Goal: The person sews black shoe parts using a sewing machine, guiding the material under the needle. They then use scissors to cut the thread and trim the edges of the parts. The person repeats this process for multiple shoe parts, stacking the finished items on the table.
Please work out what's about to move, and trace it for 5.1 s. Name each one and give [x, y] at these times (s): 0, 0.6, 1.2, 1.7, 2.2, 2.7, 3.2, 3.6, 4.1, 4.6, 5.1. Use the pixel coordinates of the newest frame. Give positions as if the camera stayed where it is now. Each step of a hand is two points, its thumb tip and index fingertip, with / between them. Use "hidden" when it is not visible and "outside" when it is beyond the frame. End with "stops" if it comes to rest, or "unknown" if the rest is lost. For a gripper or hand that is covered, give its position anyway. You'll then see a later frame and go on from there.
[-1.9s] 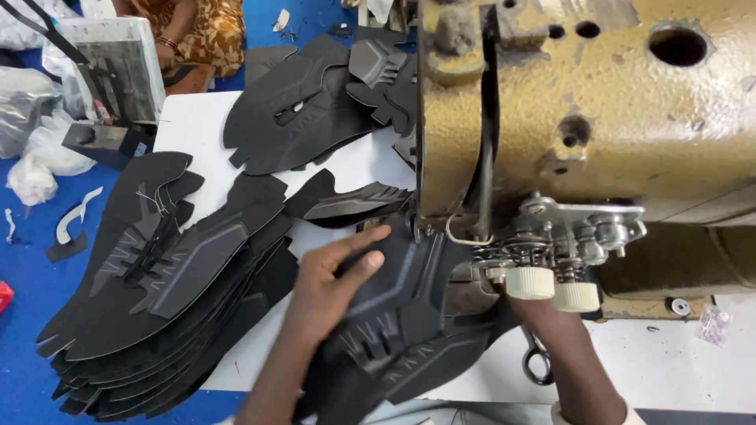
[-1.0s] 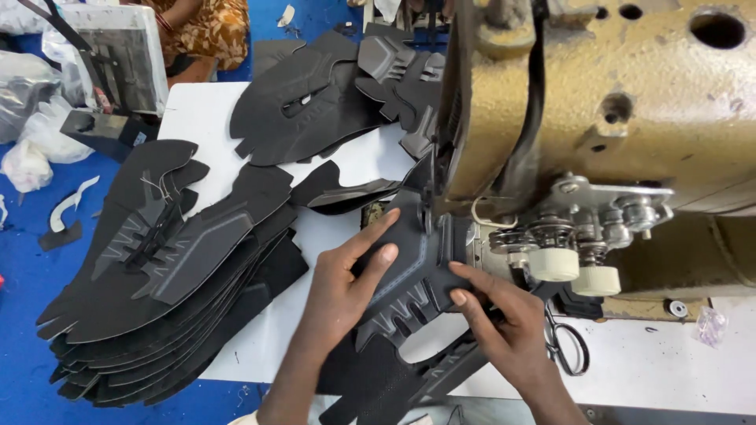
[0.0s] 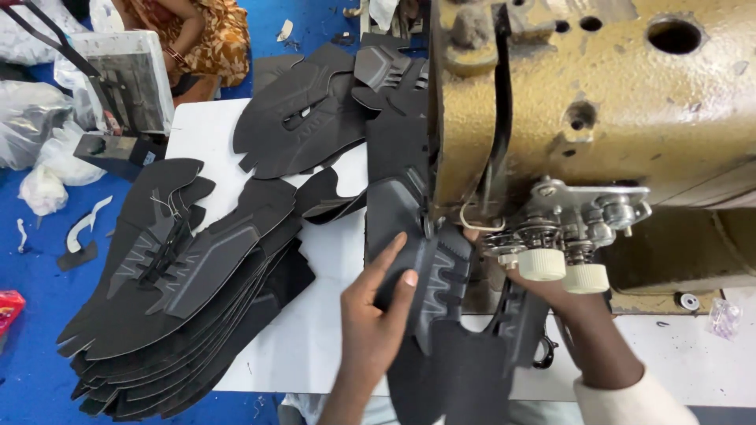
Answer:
black-handled scissors: [546, 347] [546, 347] [536, 322] [442, 312] [331, 301] [319, 296] [349, 281] [401, 266] [401, 246] [570, 329] [547, 309]
black shoe upper: [455, 289] [468, 264] [450, 257] [450, 257] [450, 257] [450, 257] [450, 257] [450, 257] [450, 257] [450, 257] [448, 264]
black shoe upper: [331, 198] [331, 198] [308, 232] [316, 211] [313, 212] [324, 251] [348, 245] [352, 240] [348, 197] [325, 109] [331, 194]
left hand: [416, 274]/[409, 239] [432, 258]/[414, 227] [362, 223]/[360, 212] [330, 193]/[322, 183] [335, 200]/[324, 190] [359, 215]/[360, 179] [366, 227]/[363, 183] [361, 209]/[359, 178] [342, 195]/[344, 192] [329, 186]/[319, 174] [393, 301]/[372, 258]
right hand: [483, 236]/[480, 214] [531, 226]/[538, 208] [554, 347]/[572, 300] unknown

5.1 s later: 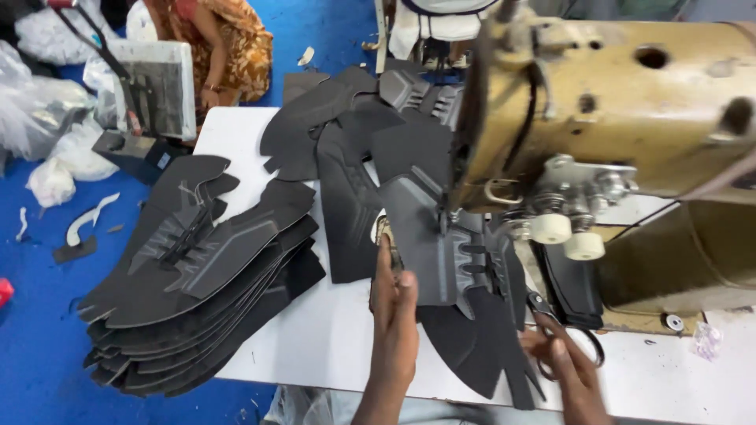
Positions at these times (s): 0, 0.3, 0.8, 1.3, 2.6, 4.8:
black-handled scissors: [543, 313] [535, 330] stops
black shoe upper: [455, 254] [481, 283] [485, 285] [487, 276] [395, 204] [413, 190]
left hand: [407, 276]/[387, 244] [426, 280]/[384, 240] [424, 284]/[391, 250] [422, 266]/[394, 234] [414, 239]/[415, 219] [375, 245]/[368, 222]
right hand: [549, 342]/[541, 320] [539, 325]/[542, 293] [507, 349]/[551, 301] [507, 323]/[551, 283] [528, 262]/[547, 236] unknown

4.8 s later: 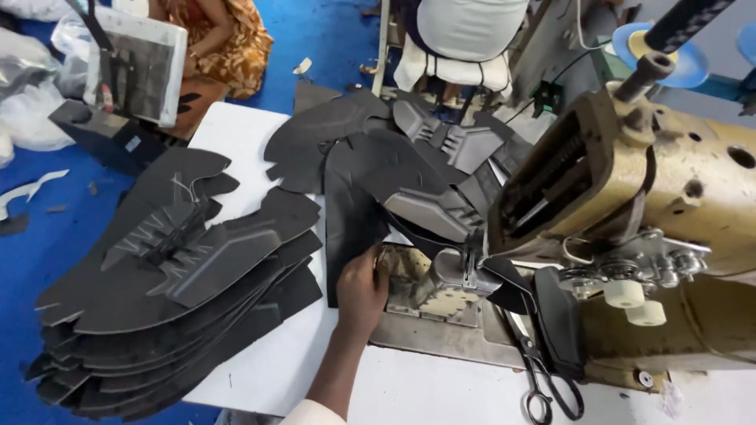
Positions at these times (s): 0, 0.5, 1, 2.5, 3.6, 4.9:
left hand: [379, 262]/[375, 239] [375, 265]/[375, 244] [374, 272]/[371, 251] [232, 269]/[178, 258] [479, 298]/[454, 275] [487, 280]/[476, 275]

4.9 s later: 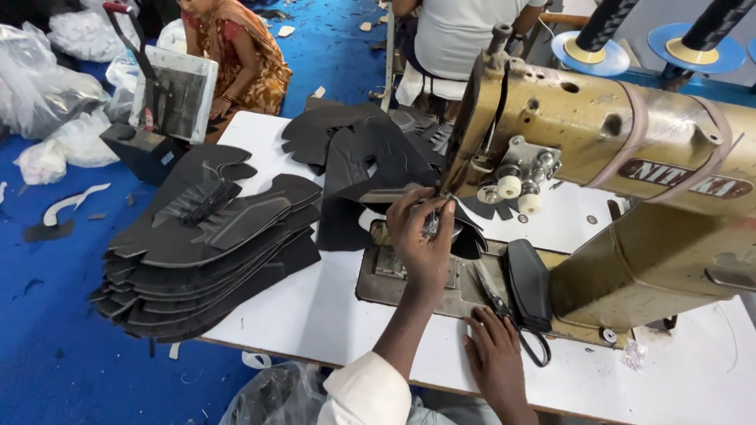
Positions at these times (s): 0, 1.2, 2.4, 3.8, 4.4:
black shoe upper: [203, 213] [242, 251] [385, 377] [383, 380] [380, 385]
left hand: [453, 207]/[444, 201] [272, 293]/[250, 243] [333, 356]/[326, 341] [331, 360]/[333, 342] [331, 361]/[336, 347]

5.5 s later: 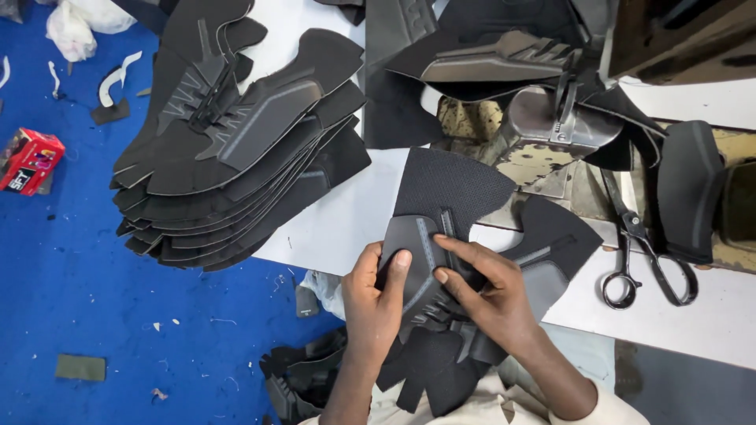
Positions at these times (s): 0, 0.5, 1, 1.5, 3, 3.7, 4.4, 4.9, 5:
black shoe upper: [455, 301] [439, 298] [498, 284] [452, 227] [457, 180] [489, 238] [512, 242] [517, 219] [527, 212]
grey shoe side panel: [411, 257] [412, 260] [505, 273] [501, 191] [490, 145] [502, 176] [506, 175] [510, 155] [517, 149]
left hand: [406, 252]/[405, 254] [411, 256]/[402, 250] [494, 273]/[499, 240] [519, 180]/[537, 161] [501, 127]/[505, 115] [514, 154]/[514, 127] [499, 184]/[504, 142] [510, 145]/[508, 107] [513, 138]/[513, 98]
right hand: [438, 277]/[437, 239] [483, 292]/[506, 235] [539, 271]/[537, 249] [575, 191]/[571, 167] [547, 225]/[559, 154] [537, 249]/[591, 184] [559, 234]/[567, 197] [569, 194]/[573, 160] [576, 185]/[580, 156]

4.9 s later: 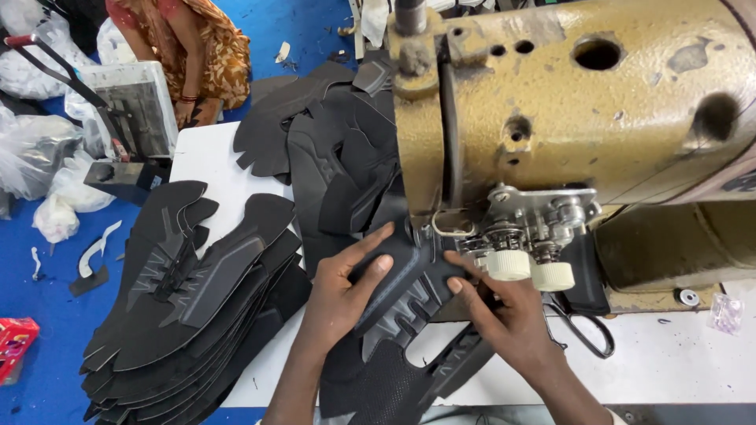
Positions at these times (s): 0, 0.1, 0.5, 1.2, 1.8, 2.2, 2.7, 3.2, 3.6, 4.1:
black-handled scissors: [562, 312] [562, 312] [562, 312] [562, 312] [562, 312] [562, 312] [544, 305] [444, 352] [349, 277] [352, 287]
black shoe upper: [357, 187] [357, 187] [357, 187] [357, 187] [357, 187] [357, 187] [357, 187] [302, 168] [291, 170] [290, 168]
black shoe upper: [408, 319] [411, 312] [433, 308] [468, 281] [462, 266] [450, 276] [425, 251] stops
grey shoe side panel: [390, 269] [391, 265] [394, 264] [395, 226] [398, 214] [399, 218] [385, 228] stops
left hand: [390, 260]/[389, 229] [390, 255]/[389, 223] [392, 250]/[384, 218] [400, 251]/[384, 219] [404, 238]/[388, 206] [405, 232]/[392, 200] [349, 213]/[293, 185] [333, 189]/[336, 185] [329, 195]/[329, 191] [326, 194]/[326, 190]
right hand: [454, 286]/[451, 258] [453, 279]/[451, 255] [469, 265]/[462, 248] [525, 202]/[516, 182] [511, 221]/[516, 186] [556, 290]/[560, 262] [564, 347]/[575, 297] [448, 381]/[457, 342] [360, 301]/[379, 259] [372, 309]/[385, 278]

